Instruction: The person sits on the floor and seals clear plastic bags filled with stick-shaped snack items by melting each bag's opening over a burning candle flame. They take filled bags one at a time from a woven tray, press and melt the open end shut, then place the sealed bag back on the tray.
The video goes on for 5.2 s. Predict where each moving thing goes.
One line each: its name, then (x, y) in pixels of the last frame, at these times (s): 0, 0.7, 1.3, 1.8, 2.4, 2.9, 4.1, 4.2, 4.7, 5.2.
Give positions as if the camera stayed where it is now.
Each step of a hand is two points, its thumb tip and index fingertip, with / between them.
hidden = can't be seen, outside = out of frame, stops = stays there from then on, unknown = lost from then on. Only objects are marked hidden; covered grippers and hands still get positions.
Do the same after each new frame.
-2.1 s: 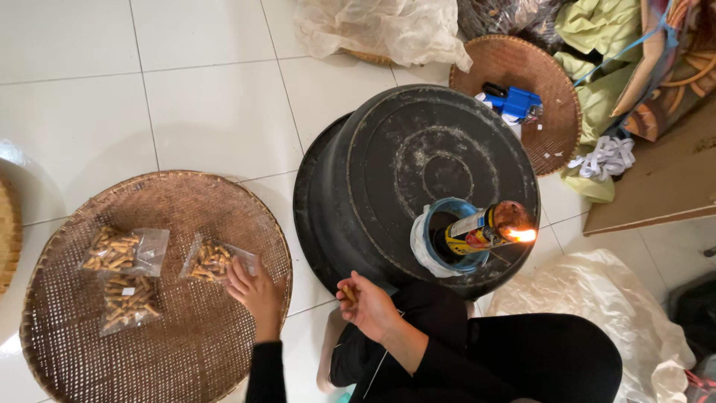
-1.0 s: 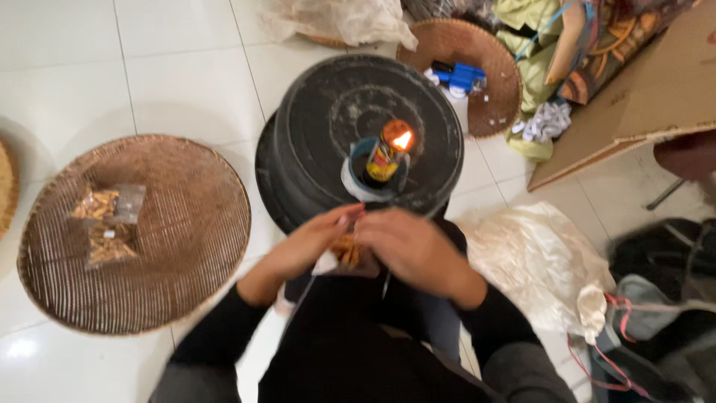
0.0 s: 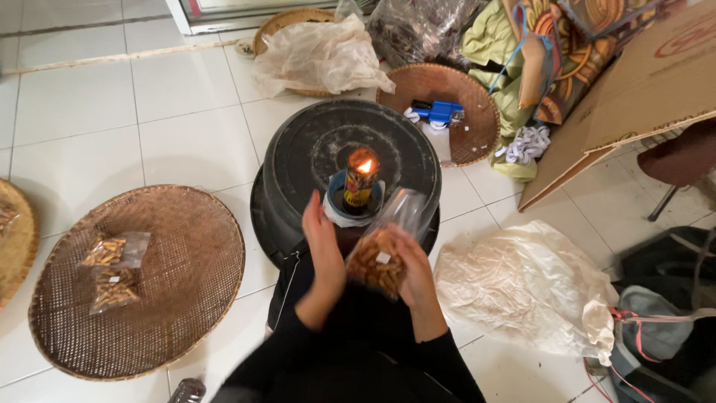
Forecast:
clear plastic bag of snack sticks: (387, 249) (392, 253) (371, 279) (371, 268) (372, 276) (376, 278) (379, 279) (376, 282) (363, 280) (361, 280)
left hand: (324, 218)/(313, 197) (373, 243)/(347, 216) (366, 252)/(359, 240) (344, 231)/(342, 218) (359, 242)/(353, 237) (366, 236)/(370, 231) (354, 243)/(355, 242) (346, 250)/(345, 249) (362, 251)/(358, 258) (364, 239)/(360, 247)
right hand: (398, 239)/(388, 223) (408, 243)/(366, 226) (408, 254)/(385, 237) (405, 234)/(410, 229) (399, 243)/(399, 236) (391, 237)/(392, 241) (384, 239)/(384, 241) (382, 244)/(383, 246) (379, 244)/(380, 244) (374, 237)/(371, 235)

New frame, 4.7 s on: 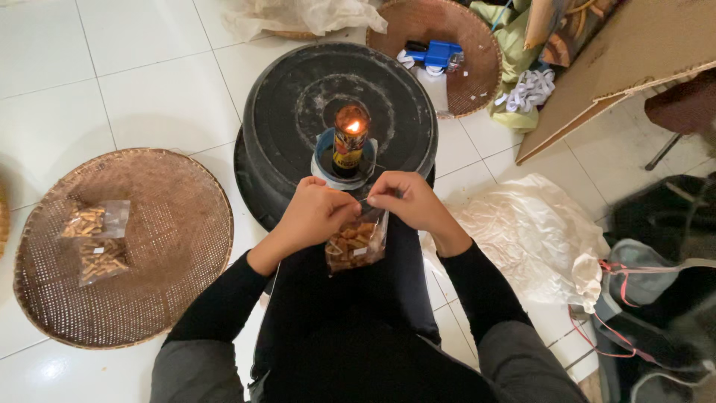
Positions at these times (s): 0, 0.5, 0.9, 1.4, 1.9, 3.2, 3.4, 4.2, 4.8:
clear plastic bag of snack sticks: (357, 238) (355, 238) (362, 227) (356, 223) (357, 216) (366, 212) (367, 211) (366, 204) (369, 201)
left hand: (355, 209)/(351, 217) (357, 197)/(353, 205) (335, 193)/(332, 197) (350, 175)/(345, 174) (338, 166)/(337, 173) (345, 162)/(343, 173) (344, 163)/(344, 171) (339, 159)/(339, 166) (338, 159)/(337, 163)
right hand: (372, 201)/(373, 201) (367, 194)/(364, 192) (375, 183)/(370, 183) (362, 172)/(357, 174) (368, 161)/(362, 164) (373, 156)/(370, 160) (377, 156)/(373, 159) (378, 152)/(375, 156) (384, 149)/(381, 154)

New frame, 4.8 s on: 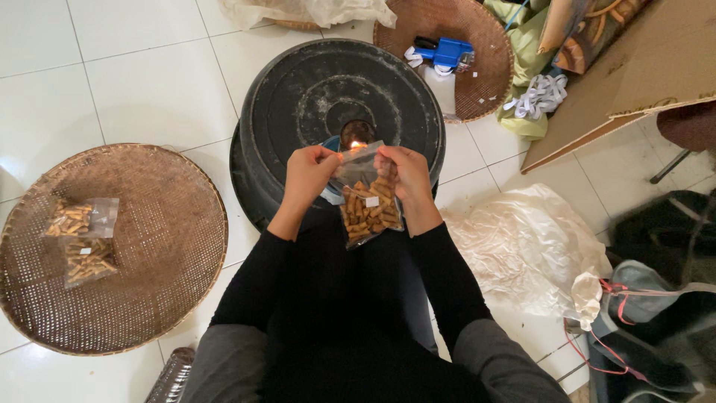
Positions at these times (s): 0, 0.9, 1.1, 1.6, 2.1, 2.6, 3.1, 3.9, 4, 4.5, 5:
clear plastic bag of snack sticks: (368, 199) (373, 196) (374, 196) (376, 195) (379, 192) (384, 191) (390, 189) (387, 189) (385, 189) (373, 186) (365, 190)
left hand: (338, 156)/(336, 159) (337, 153)/(339, 156) (338, 154)/(339, 154) (342, 154)/(337, 151) (344, 155)/(324, 151) (350, 153)/(328, 152) (357, 151)/(334, 148) (347, 155)/(325, 153) (344, 155)/(322, 154) (330, 165)/(309, 164) (319, 181)/(298, 181)
right hand: (385, 146)/(382, 151) (393, 145)/(389, 149) (394, 145)/(390, 149) (399, 145)/(395, 149) (404, 145)/(400, 148) (412, 145)/(408, 149) (419, 146)/(415, 148) (411, 142)/(407, 146) (408, 141)/(405, 145) (390, 137)/(387, 143) (374, 140)/(373, 145)

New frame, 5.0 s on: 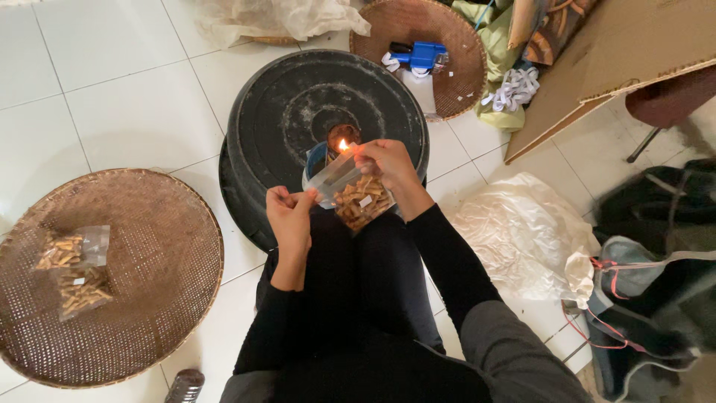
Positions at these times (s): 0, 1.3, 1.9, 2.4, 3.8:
clear plastic bag of snack sticks: (356, 194) (360, 282) (236, 253) (139, 267) (117, 285)
left hand: (309, 191)/(289, 193) (337, 228)/(344, 214) (188, 232)/(203, 222) (58, 278)/(53, 281) (375, 260)/(364, 216)
right hand: (360, 146)/(360, 151) (375, 219)/(365, 209) (335, 206)/(303, 187) (393, 201)/(374, 192) (392, 249)/(372, 211)

